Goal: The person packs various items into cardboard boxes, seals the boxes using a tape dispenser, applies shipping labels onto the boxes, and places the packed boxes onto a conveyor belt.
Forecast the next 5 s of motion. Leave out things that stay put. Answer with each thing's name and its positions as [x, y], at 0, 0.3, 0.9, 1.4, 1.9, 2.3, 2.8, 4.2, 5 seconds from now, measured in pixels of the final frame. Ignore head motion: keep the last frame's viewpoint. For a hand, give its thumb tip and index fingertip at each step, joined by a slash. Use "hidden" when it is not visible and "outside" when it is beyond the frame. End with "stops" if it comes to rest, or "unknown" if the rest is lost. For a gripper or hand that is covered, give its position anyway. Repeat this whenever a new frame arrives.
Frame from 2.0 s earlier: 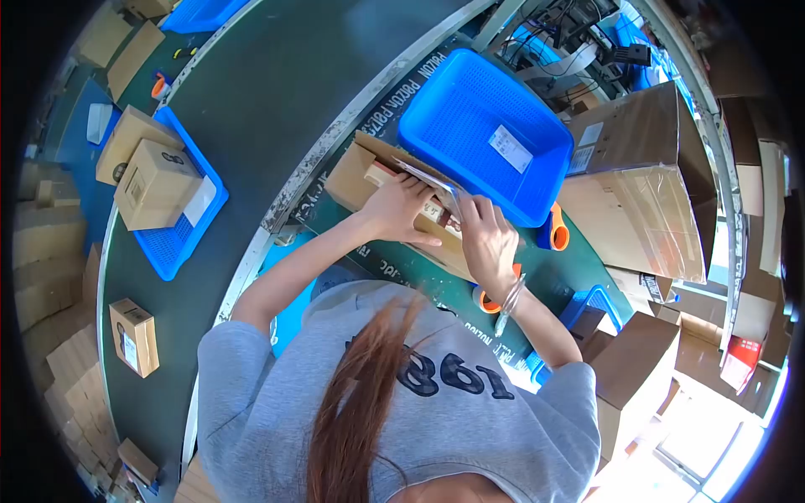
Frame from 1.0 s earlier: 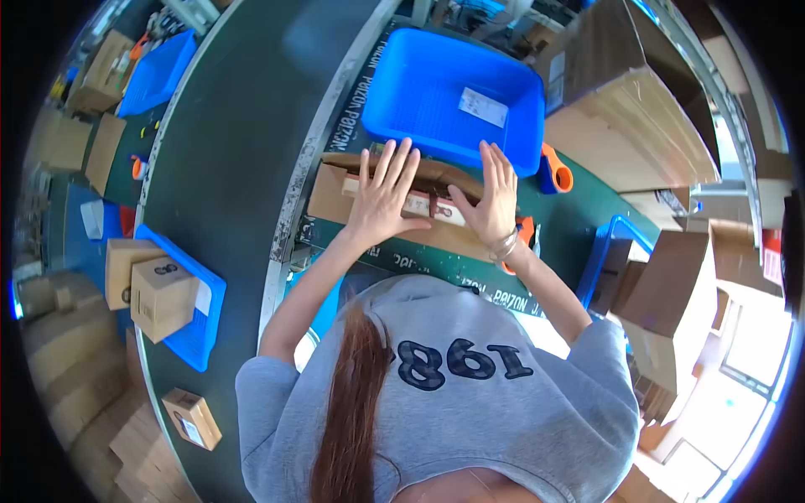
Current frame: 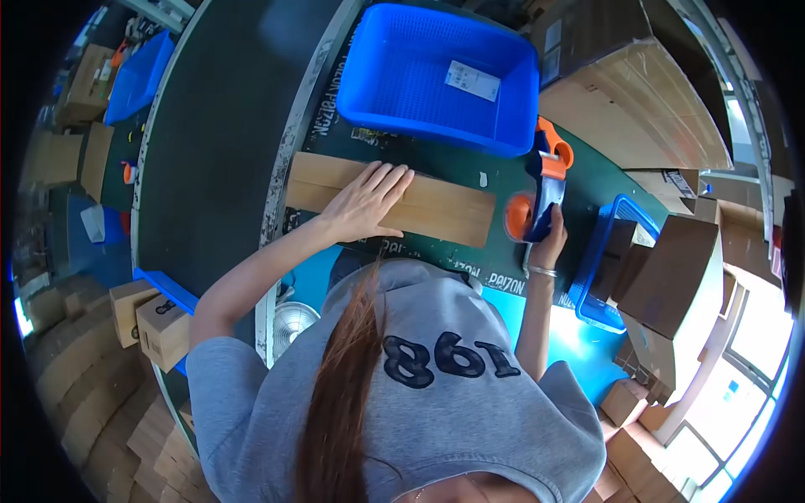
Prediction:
flat cardboard box with cartoon print: [390, 200] [370, 201] [365, 213] [376, 210] [381, 204] [386, 199] [386, 202] [370, 196] [385, 249]
orange and blue tape dispenser: [537, 199] [411, 207] [385, 220] [384, 230] [438, 227] [483, 243] [509, 216] [489, 235] [518, 350]
white shipping label: [472, 80] [472, 80] [472, 80] [472, 80] [472, 80] [472, 80] [472, 80] [472, 80] [458, 90]
left hand: [400, 230]/[408, 175] [405, 226]/[403, 174] [262, 174]/[265, 169] [294, 175]/[273, 167] [344, 221]/[363, 162] [344, 218]/[368, 174] [378, 225]/[406, 191] [388, 217]/[399, 150] [404, 280]/[407, 255]
right hand: [552, 209]/[536, 209] [426, 201]/[435, 204] [414, 214]/[431, 218] [404, 205]/[435, 212] [467, 210]/[495, 220] [474, 226]/[496, 235] [520, 204]/[535, 230] [493, 227]/[506, 235] [447, 94]/[475, 81]

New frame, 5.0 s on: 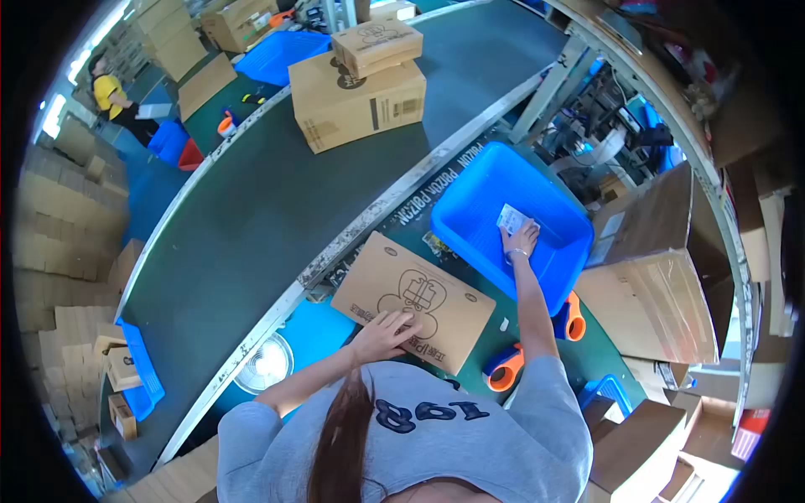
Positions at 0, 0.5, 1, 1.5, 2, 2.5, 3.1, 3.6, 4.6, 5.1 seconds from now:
flat cardboard box with cartoon print: [414, 302] [411, 299] [411, 299] [411, 299] [411, 299] [411, 299] [411, 299] [425, 275] [132, 352] [132, 352]
white shipping label: [516, 223] [443, 237] [429, 289] [412, 323] [419, 326] [405, 352] [404, 356] [446, 282] [127, 352] [127, 352]
white label backing paper: hidden hidden hidden hidden hidden hidden hidden [365, 289] [225, 299] [606, 177]
large cardboard box with black logo: [356, 101] [356, 101] [356, 101] [356, 101] [356, 101] [356, 101] [356, 101] [356, 101] [356, 101] [222, 218]
left hand: [405, 343]/[419, 324] [450, 247]/[452, 230] [425, 260]/[432, 260] [418, 284]/[419, 293] [415, 292]/[416, 300] [403, 316]/[402, 322] [396, 326]/[394, 330] [348, 298]/[348, 300] [239, 318]/[236, 319] [167, 253]/[154, 259]
right hand: [505, 222]/[532, 221] [456, 262]/[460, 246] [439, 272]/[437, 261] [429, 296]/[431, 289] [424, 301]/[428, 295] [414, 327]/[411, 324] [411, 336]/[409, 334] [433, 287]/[449, 263] [236, 313]/[235, 322] [611, 182]/[607, 184]

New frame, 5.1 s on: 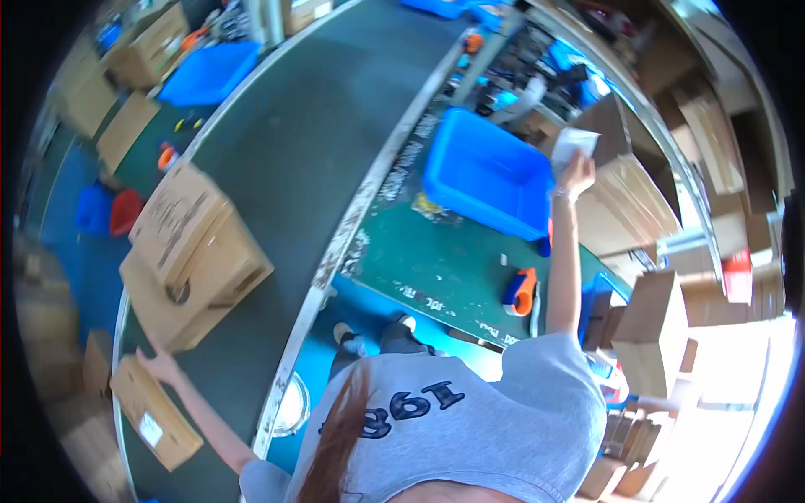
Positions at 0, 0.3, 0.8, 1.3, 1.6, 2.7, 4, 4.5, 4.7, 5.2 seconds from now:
large cardboard box with black logo: [199, 279] [199, 286] [177, 366] [153, 388] [128, 410] [425, 241] [450, 270] [455, 250] [454, 250] [456, 241]
small cardboard box with cartoon print: [180, 223] [180, 223] [180, 223] [154, 235] [191, 187] [528, 205] [554, 221] stops
utility knife: [535, 311] [535, 311] hidden hidden hidden hidden [430, 238] [545, 268] [511, 222] [501, 159]
left hand: [151, 337]/[138, 348] [157, 344]/[148, 358] [169, 390]/[175, 397] [166, 409]/[174, 410] [157, 444]/[153, 423] [365, 225]/[364, 194] [462, 311]/[468, 276] [458, 301]/[465, 269] [461, 298]/[466, 269] [473, 300]/[472, 273]
right hand: [579, 153]/[575, 154] [643, 151]/[640, 150] [176, 257]/[201, 244] [146, 247]/[151, 242] [207, 202]/[201, 203] [543, 237]/[521, 235] [452, 241]/[460, 236] [555, 271]/[561, 269] [507, 247]/[527, 226] [500, 178]/[499, 160]

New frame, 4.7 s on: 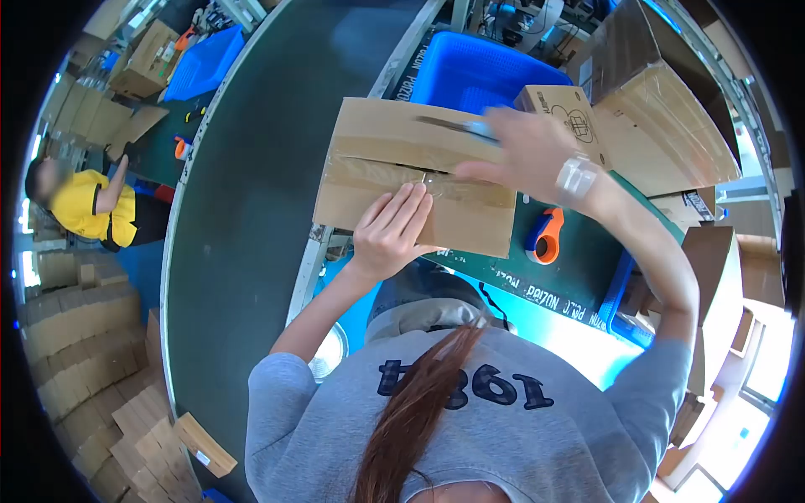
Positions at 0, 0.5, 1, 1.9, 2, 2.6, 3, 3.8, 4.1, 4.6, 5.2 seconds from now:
large cardboard box with black logo: [418, 176] [429, 166] [414, 180] [401, 185] [395, 180] [468, 177] [468, 171] [446, 202] [448, 200] [469, 180] [475, 193]
small cardboard box with cartoon print: [563, 123] [563, 123] [563, 123] [563, 123] [563, 123] [563, 123] [580, 121] [593, 187] [510, 154] [468, 131] [478, 128]
utility knife: [463, 127] [438, 53] [513, 177] [430, 181] [421, 188] [596, 269] [569, 275] stops
left hand: [436, 235]/[429, 198] [447, 237]/[435, 202] [420, 149]/[404, 171] [391, 202]/[380, 219] [376, 211]/[367, 227] [459, 221]/[428, 204] [453, 228]/[391, 190] [386, 191]/[360, 173] [429, 237]/[416, 196] [452, 259]/[448, 208] [424, 242]/[442, 190]
right hand: [471, 163]/[501, 133] [459, 80]/[465, 61] [533, 184]/[539, 204] [382, 181]/[391, 191] [400, 185]/[410, 197] [611, 252]/[599, 257] [559, 174]/[574, 144] [687, 250]/[725, 90] [493, 155]/[511, 42] [430, 149]/[438, 76] [524, 190]/[549, 109]

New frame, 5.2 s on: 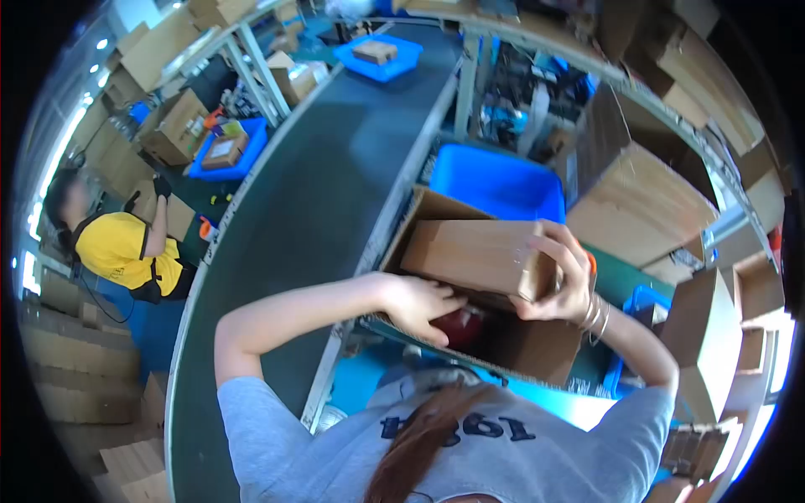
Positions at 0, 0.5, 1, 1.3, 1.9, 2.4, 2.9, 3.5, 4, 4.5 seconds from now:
orange and blue tape dispenser: [547, 329] [547, 329] [547, 329] [547, 329] [547, 329] [562, 312] [575, 295] [513, 276] [491, 274] [491, 276]
large cardboard box with black logo: [478, 296] [479, 287] [479, 287] [492, 270] [476, 268] [468, 274] [465, 276] [453, 283] stops
left hand: [440, 336]/[452, 295] [452, 319]/[455, 285] [424, 295]/[438, 257] [448, 287]/[476, 233] [452, 307]/[441, 263] [464, 316]/[479, 265] [468, 325]/[484, 265] [459, 255]/[478, 253] [305, 230]/[306, 236] [431, 288]/[442, 235]
right hand: [512, 293]/[525, 236] [510, 312]/[496, 274] [513, 285]/[500, 267] [541, 242]/[534, 237] [479, 244]/[477, 227] [531, 279]/[551, 260] [595, 290]/[597, 283] [522, 274]/[529, 274] [484, 265]/[502, 270] [485, 268]/[503, 270]

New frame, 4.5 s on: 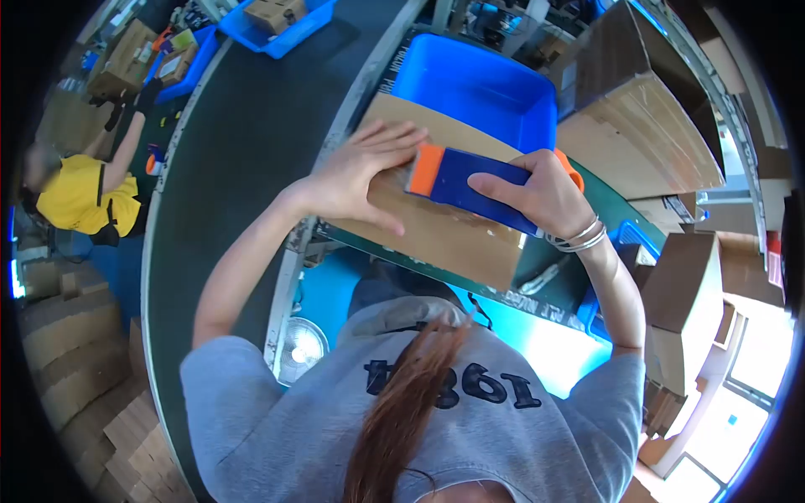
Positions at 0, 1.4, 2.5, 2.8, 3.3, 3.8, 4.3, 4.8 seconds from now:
orange and blue tape dispenser: [475, 186] [538, 230] [538, 230] [538, 230] [538, 230] [538, 230] [538, 230] hidden
large cardboard box with black logo: [428, 201] [379, 214] [184, 334] stops
empty blue plastic basket: [475, 98] [475, 98] [485, 99] [484, 99] [466, 92] [481, 174] [481, 174] hidden
blue plastic basket with small boxes: [278, 23] [278, 23] [278, 23] [241, 42] outside [513, 117] [500, 241] hidden
left hand: [402, 208]/[417, 133] [271, 221]/[290, 194] [270, 131]/[242, 150] [256, 83]/[254, 97] [284, 81]/[294, 89] [393, 106]/[389, 80] [323, 425]/[315, 418] outside
right hand: [479, 183]/[499, 186] [435, 220]/[407, 227] [506, 138]/[495, 153] [498, 135]/[490, 147] [479, 125]/[473, 131] [441, 267]/[432, 272] [382, 369]/[382, 372] outside

